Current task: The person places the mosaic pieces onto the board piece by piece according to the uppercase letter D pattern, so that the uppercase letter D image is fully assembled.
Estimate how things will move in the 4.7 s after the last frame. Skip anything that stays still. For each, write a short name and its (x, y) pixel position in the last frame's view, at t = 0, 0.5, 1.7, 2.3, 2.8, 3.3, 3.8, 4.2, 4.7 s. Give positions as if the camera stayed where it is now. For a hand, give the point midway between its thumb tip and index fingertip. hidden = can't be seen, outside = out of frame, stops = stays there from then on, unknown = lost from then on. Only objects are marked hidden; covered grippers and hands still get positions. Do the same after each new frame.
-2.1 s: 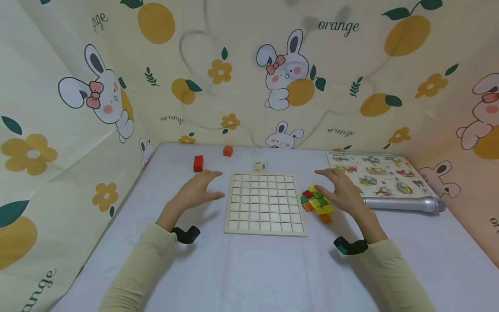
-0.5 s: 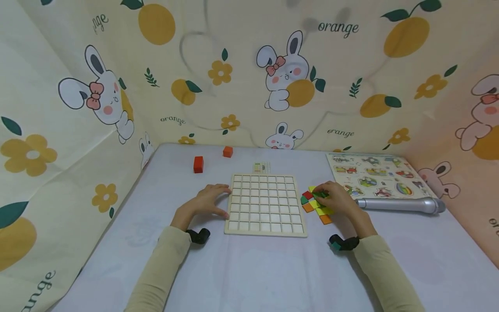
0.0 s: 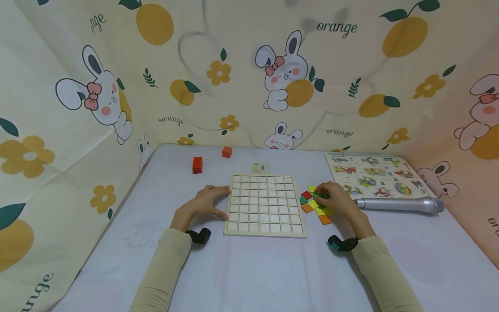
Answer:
light green square tile: (321, 195) (322, 195) (277, 187) (254, 185) (248, 185) stops
right hand: (319, 196) (319, 195) (280, 187) (256, 185) (251, 184) (248, 184) (250, 184) (270, 183) (307, 195)

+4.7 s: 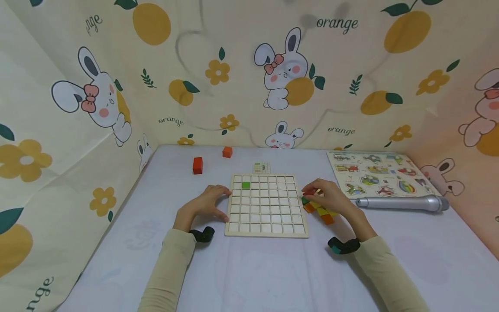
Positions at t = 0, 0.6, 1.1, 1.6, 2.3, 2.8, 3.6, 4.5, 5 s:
light green square tile: (326, 204) (326, 204) (327, 201) (328, 199) (295, 184) (263, 180) (255, 184) stops
right hand: (308, 195) (326, 202) (324, 199) (327, 201) (298, 183) (266, 180) (257, 184) (278, 178) (313, 184)

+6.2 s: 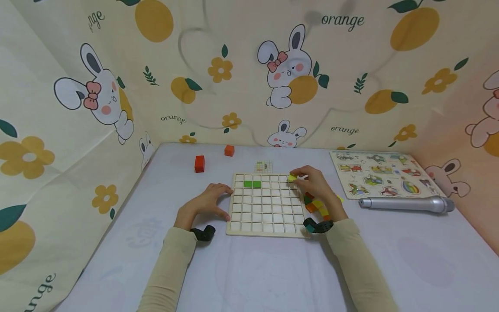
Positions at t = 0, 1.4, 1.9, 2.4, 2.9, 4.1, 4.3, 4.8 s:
yellow square tile: (292, 179) (266, 184) stops
dark green quarter-circle tile: (330, 193) (330, 193) (330, 193) (330, 193) (330, 193) (329, 193) (324, 192) (296, 182)
right hand: (297, 177) (272, 182) (301, 179) (330, 192) (341, 197) (332, 194) (328, 192) (297, 181)

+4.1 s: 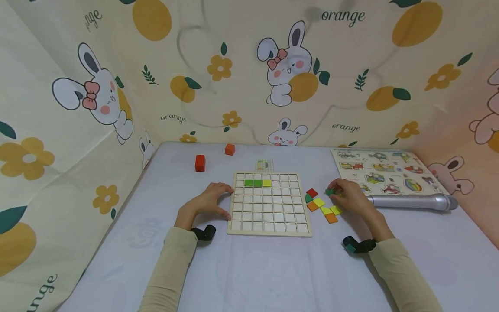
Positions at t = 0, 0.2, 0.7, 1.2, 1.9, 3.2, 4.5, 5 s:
dark green quarter-circle tile: (330, 192) (325, 191) (297, 181) (278, 187) (276, 191) stops
red square tile: (312, 192) (312, 192) (312, 192) (312, 192) (312, 192) (315, 190) (278, 198) (277, 199)
right hand: (333, 193) (329, 191) (297, 180) (283, 184) (279, 190) (319, 192) (282, 200) (283, 199)

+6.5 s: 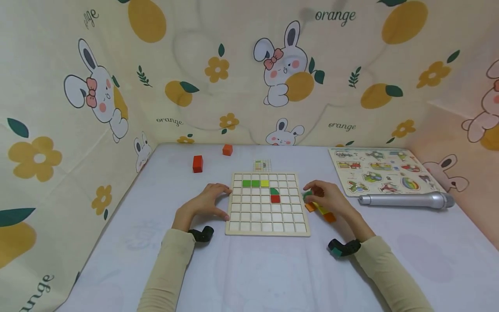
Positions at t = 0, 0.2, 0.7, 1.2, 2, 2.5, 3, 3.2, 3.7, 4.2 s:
dark green quarter-circle tile: (307, 194) (299, 195) (279, 209) stops
right hand: (309, 194) (303, 195) (284, 209) (284, 212) (283, 210) (286, 202) (316, 195) (327, 195) (337, 201) (328, 211)

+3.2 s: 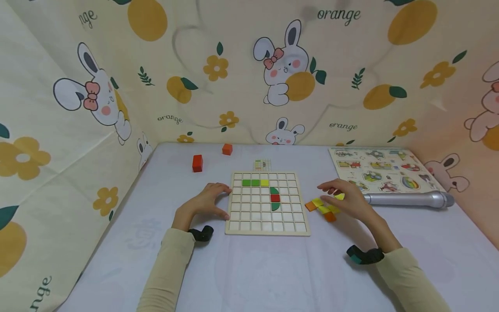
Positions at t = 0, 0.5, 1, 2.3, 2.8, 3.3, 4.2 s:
yellow quarter-circle tile: (324, 210) (324, 210) (324, 207) (267, 217) stops
right hand: (325, 193) (335, 198) (327, 209) (273, 217) (272, 219) (271, 217) (310, 202)

